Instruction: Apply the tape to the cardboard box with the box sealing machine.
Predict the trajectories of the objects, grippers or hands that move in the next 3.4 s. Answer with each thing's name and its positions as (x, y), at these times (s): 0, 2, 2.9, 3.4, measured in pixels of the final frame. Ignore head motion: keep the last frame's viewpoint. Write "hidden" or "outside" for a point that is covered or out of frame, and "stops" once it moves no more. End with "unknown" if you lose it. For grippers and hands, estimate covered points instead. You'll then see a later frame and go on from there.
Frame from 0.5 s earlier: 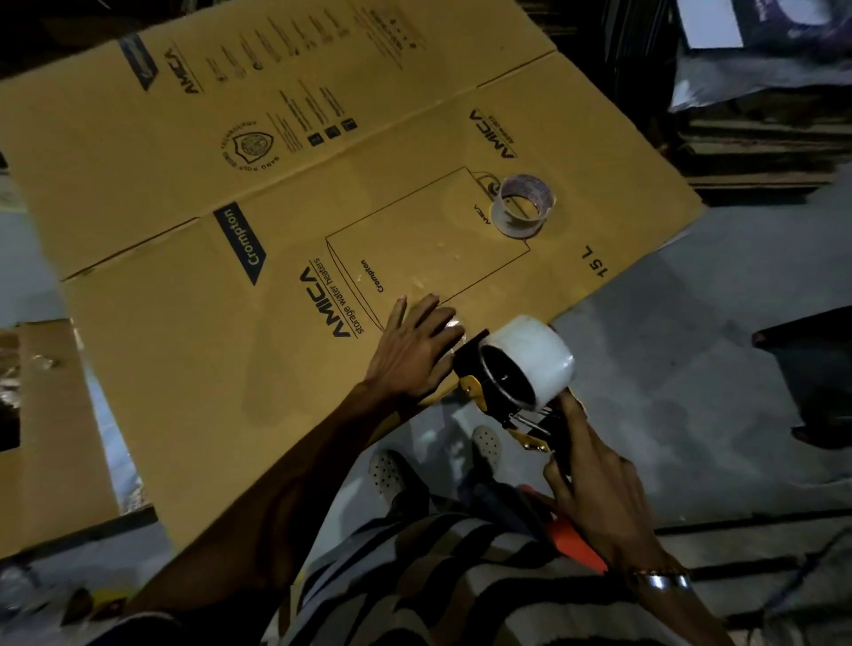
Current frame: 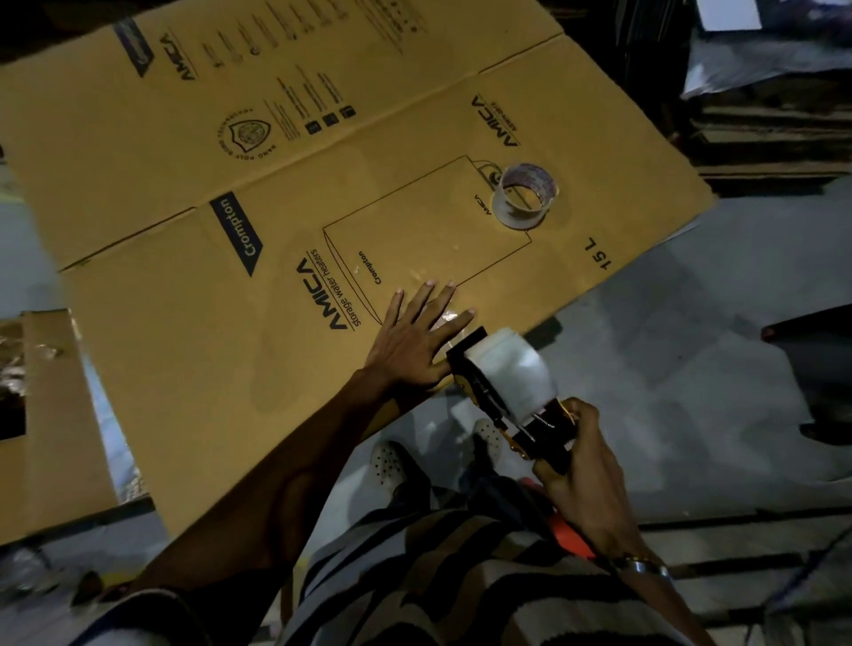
yellow and black tape dispenser with tape roll: (515, 400) hidden (422, 161) (393, 135)

